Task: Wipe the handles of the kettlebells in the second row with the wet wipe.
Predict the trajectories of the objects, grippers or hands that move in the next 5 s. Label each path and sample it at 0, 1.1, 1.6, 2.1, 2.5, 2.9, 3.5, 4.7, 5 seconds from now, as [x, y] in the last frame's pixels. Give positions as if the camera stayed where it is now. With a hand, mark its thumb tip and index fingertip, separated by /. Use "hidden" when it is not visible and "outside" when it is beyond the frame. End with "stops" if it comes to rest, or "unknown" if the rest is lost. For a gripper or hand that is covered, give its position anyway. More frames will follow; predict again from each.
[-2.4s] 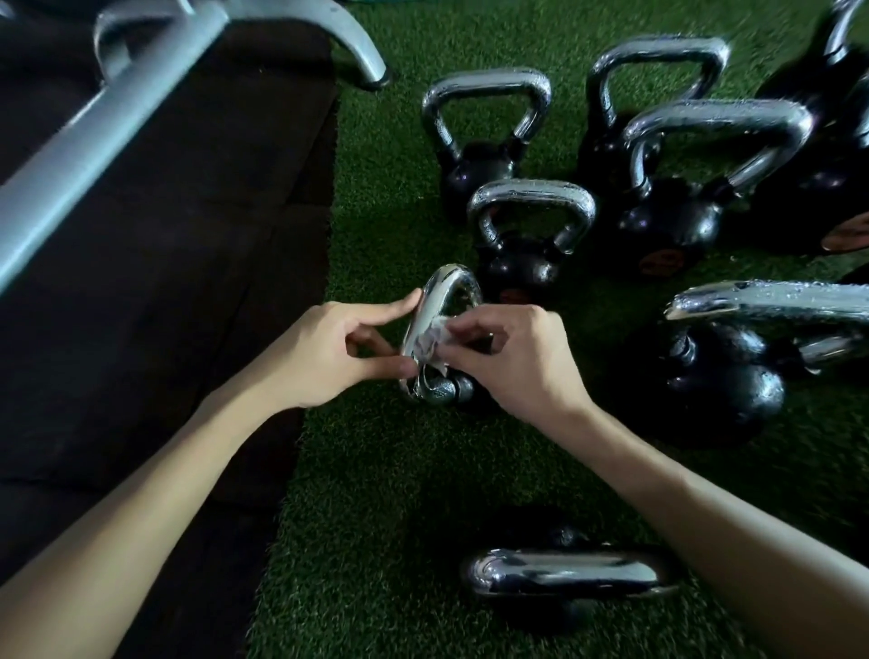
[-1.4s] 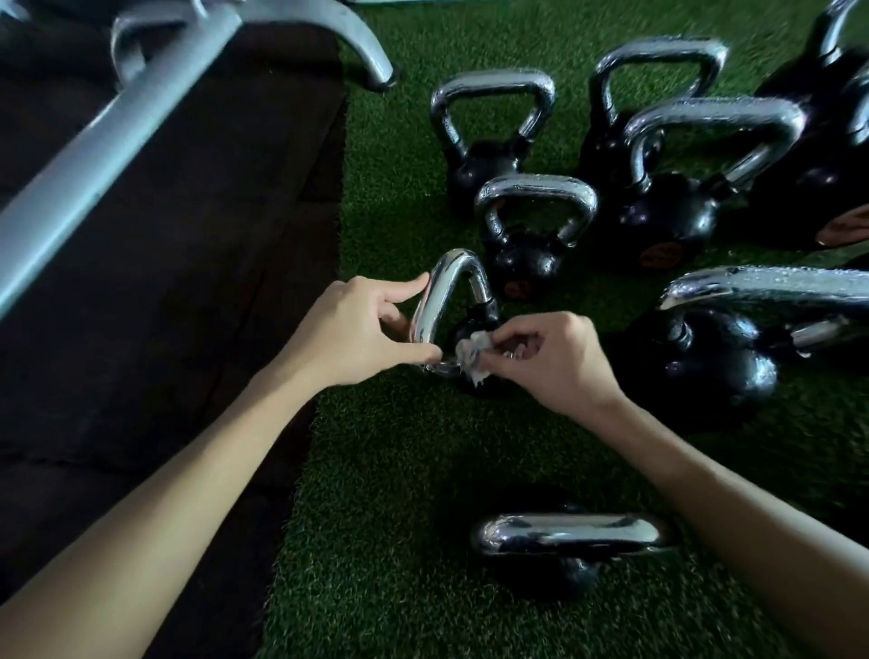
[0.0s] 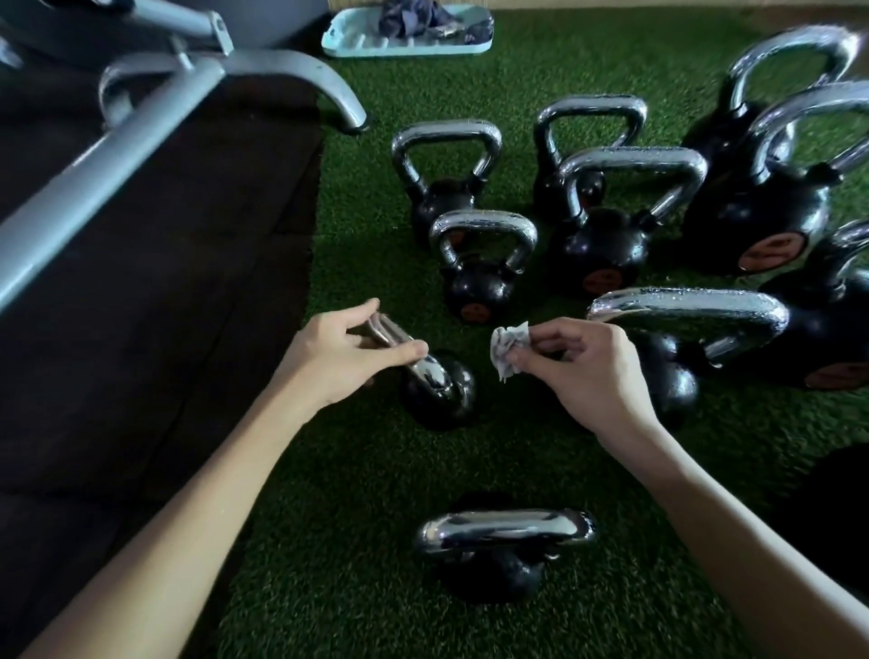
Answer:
crumpled white wet wipe: [509, 348] [385, 331] [374, 334] [373, 399] [401, 392] [393, 400] [389, 382] [418, 345] [512, 344]
small black kettlebell with chrome handle: [428, 374] [407, 387] [412, 391] [406, 377] [408, 380] [410, 381] [411, 384] [417, 383] [456, 385]
left hand: [427, 343]/[382, 294] [350, 388]/[360, 316] [352, 401]/[362, 318] [364, 381]/[368, 311] [364, 383]/[368, 311] [369, 387]/[373, 312] [374, 380]/[373, 308] [390, 377]/[383, 302] [469, 380]/[485, 301]
right hand: [508, 353]/[518, 342] [391, 328]/[388, 316] [382, 339]/[379, 325] [379, 405]/[380, 395] [405, 398]/[395, 387] [407, 415]/[396, 394] [386, 388]/[385, 370] [400, 354]/[416, 348] [508, 344]/[516, 335]

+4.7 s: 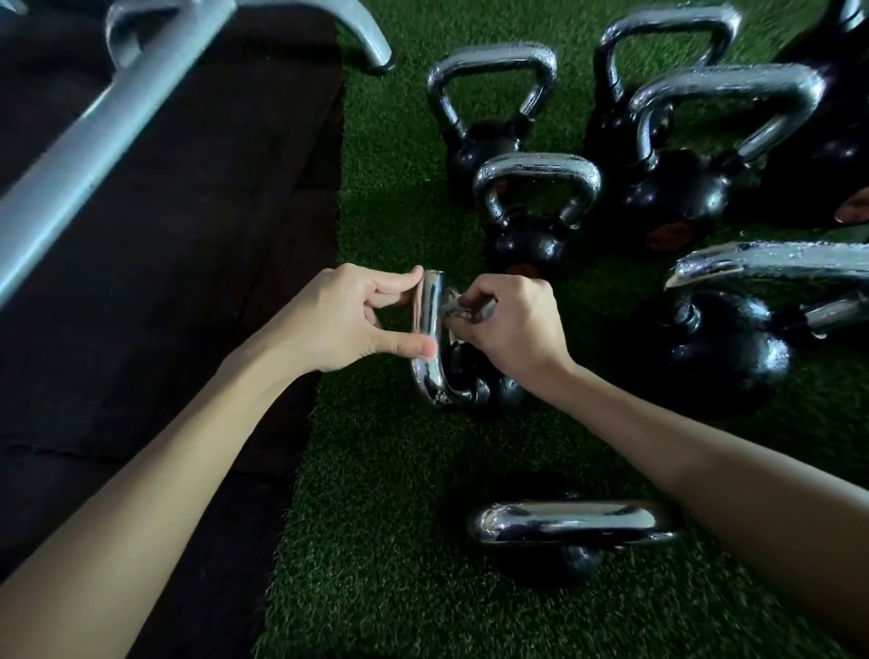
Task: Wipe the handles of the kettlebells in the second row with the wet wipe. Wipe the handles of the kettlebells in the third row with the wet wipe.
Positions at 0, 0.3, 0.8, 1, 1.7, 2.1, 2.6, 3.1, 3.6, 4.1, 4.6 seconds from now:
crumpled white wet wipe: [463, 311] [576, 312] [617, 324] [609, 316] [595, 113] [570, 123] [545, 138] [555, 161] [526, 166] [535, 189] [561, 117]
small black kettlebell with chrome handle: [462, 353] [505, 356] [491, 360] stops
small black kettlebell with chrome handle: [531, 220] [531, 220] [531, 220] [531, 220] [531, 220] [533, 216] [535, 214] [532, 213] [492, 236] [492, 229] [540, 205]
left hand: [439, 349]/[426, 264] [529, 352]/[544, 261] [460, 341]/[573, 276] [477, 362]/[520, 268] [509, 170]/[523, 122] [517, 175]/[519, 152] [521, 168]/[518, 156] [518, 168]/[516, 140] [433, 230]/[432, 200] [438, 218]/[439, 201] [529, 169]/[533, 148]
right hand: [444, 322]/[462, 314] [570, 311]/[581, 301] [602, 319]/[624, 311] [597, 312]/[617, 307] [584, 121]/[600, 105] [567, 127]/[561, 118] [526, 144]/[516, 142] [546, 163]/[528, 155] [532, 187]/[518, 173] [540, 201]/[532, 187] [568, 117]/[566, 114]

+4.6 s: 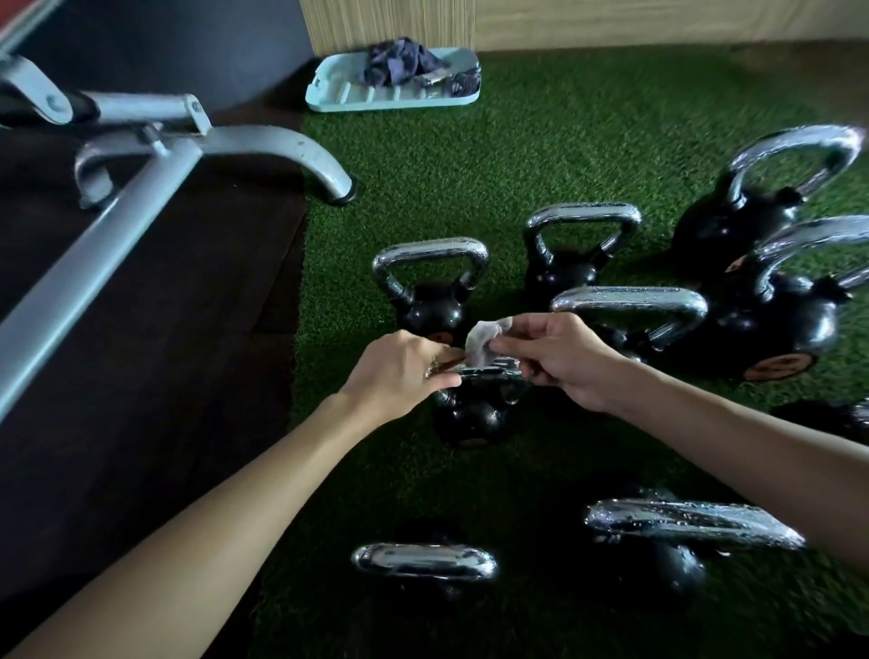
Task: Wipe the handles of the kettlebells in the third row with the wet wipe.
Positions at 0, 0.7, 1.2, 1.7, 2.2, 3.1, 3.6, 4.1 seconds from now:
crumpled white wet wipe: [483, 341] [462, 352] [429, 360] [476, 373] [465, 378] [446, 370] [447, 372] [449, 360]
small black kettlebell with chrome handle: [474, 402] [469, 401] [467, 401] [494, 399] [498, 401] [479, 390] stops
left hand: [460, 377]/[465, 351] [455, 348]/[465, 320] [436, 356]/[438, 331] [479, 364]/[487, 341] [469, 372]/[470, 353] [435, 369]/[425, 363] [450, 371]/[444, 366] [453, 359]/[439, 334]
right hand: [489, 346]/[489, 334] [478, 344]/[474, 342] [470, 385]/[464, 355] [530, 387]/[527, 354] [532, 390]/[528, 363] [482, 378]/[497, 387] [482, 383]/[485, 377] [485, 379]/[496, 370]

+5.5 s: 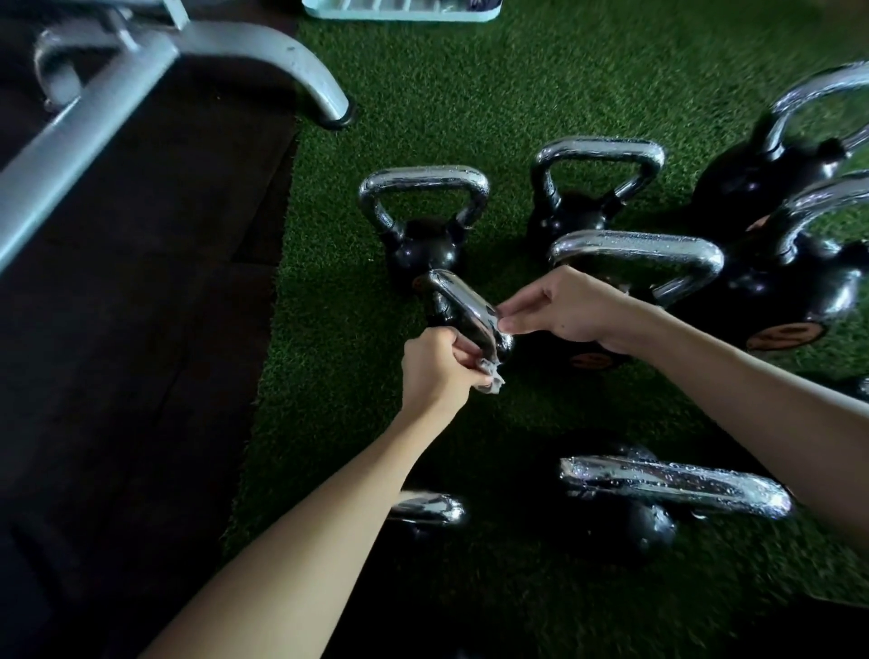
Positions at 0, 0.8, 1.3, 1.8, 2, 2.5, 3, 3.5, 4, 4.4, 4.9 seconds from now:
crumpled white wet wipe: [489, 376] [501, 298] [439, 327] [417, 315] [412, 314] [411, 307] [392, 315] [404, 357] [437, 366] [428, 373] [421, 371]
small black kettlebell with chrome handle: [463, 323] [465, 333] [440, 349] [433, 352] [430, 353] [433, 352] [433, 354] [421, 353] stops
left hand: [496, 382]/[480, 358] [447, 297]/[426, 274] [413, 323]/[387, 292] [400, 331]/[380, 297] [394, 336]/[377, 301] [400, 336]/[383, 302] [392, 343]/[374, 309] [379, 336]/[367, 305] [375, 333]/[370, 306] [385, 332]/[376, 305] [387, 331]/[380, 304]
right hand: [497, 331]/[493, 318] [504, 318]/[499, 299] [449, 346]/[443, 327] [428, 323]/[413, 315] [424, 314]/[405, 299] [416, 305]/[394, 298] [393, 319]/[386, 304] [405, 364]/[401, 350] [435, 372]/[424, 363] [427, 379]/[415, 368] [423, 372]/[412, 359]

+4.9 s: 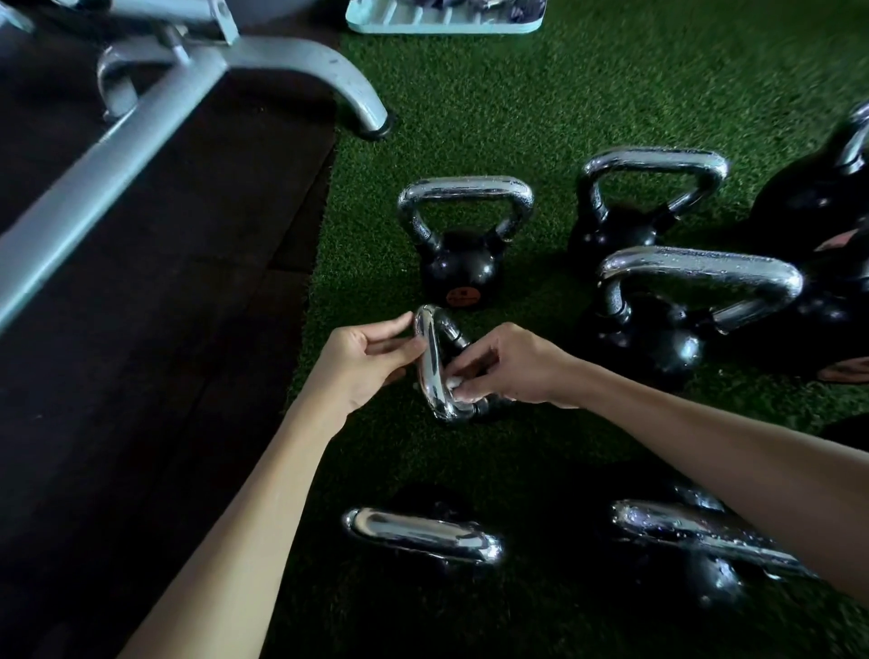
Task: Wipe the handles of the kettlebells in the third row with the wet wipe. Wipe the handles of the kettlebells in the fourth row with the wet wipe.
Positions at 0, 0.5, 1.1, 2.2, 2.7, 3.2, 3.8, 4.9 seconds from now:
crumpled white wet wipe: [458, 390] [463, 365] [466, 337] [569, 362] [562, 357] [570, 358] [531, 280] [475, 178]
small black kettlebell with chrome handle: [462, 368] [471, 372] [477, 368] [491, 390] [483, 395] [482, 387] stops
left hand: [424, 347]/[416, 317] [433, 343]/[423, 313] [453, 343]/[428, 309] [492, 368]/[504, 335] [462, 373]/[458, 366] [472, 359]/[469, 347] [455, 245]/[457, 217] [441, 207]/[448, 179]
right hand: [459, 392]/[448, 377] [442, 364]/[442, 350] [456, 345]/[466, 338] [564, 363]/[577, 355] [559, 359]/[572, 351] [569, 357]/[584, 349] [539, 284]/[549, 278] [461, 181]/[450, 178]

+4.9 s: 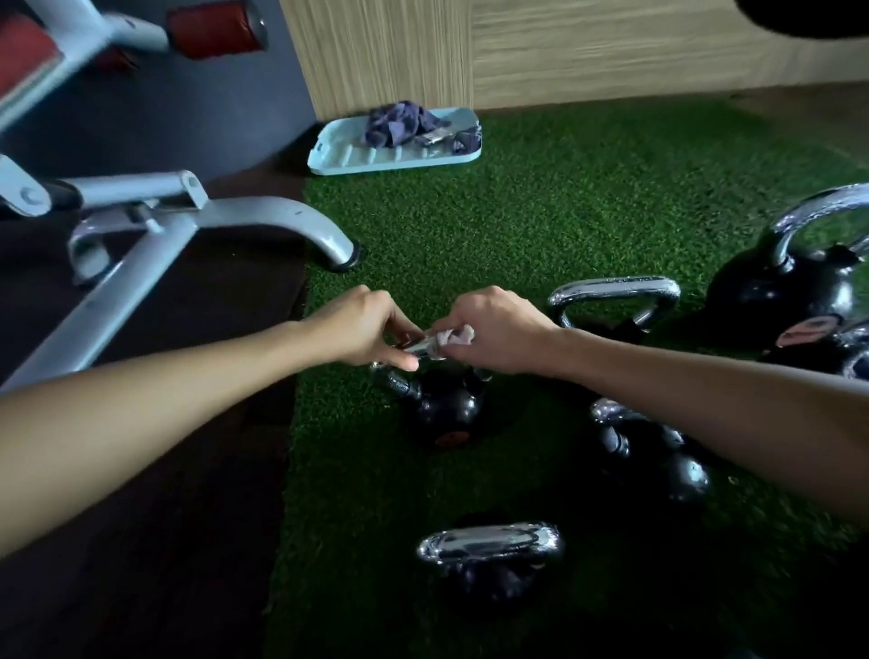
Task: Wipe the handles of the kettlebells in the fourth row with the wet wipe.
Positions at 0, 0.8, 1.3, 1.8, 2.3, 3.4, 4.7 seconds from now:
crumpled white wet wipe: [449, 338] [457, 338] [394, 362] [433, 355] [456, 335] [393, 332] [455, 337]
black kettlebell with chrome handle: [440, 390] [422, 386] [388, 402] [399, 399] [414, 397] [410, 400] [454, 391]
left hand: [419, 367]/[422, 335] [405, 369]/[405, 338] [337, 406]/[342, 385] [361, 397]/[360, 357] [383, 382]/[386, 347] [381, 329]/[398, 325] [445, 335]/[458, 312]
right hand: [436, 345]/[425, 339] [463, 344]/[444, 308] [406, 367]/[384, 345] [438, 368]/[434, 345] [461, 345]/[463, 324] [397, 331]/[402, 316] [478, 359]/[485, 332]

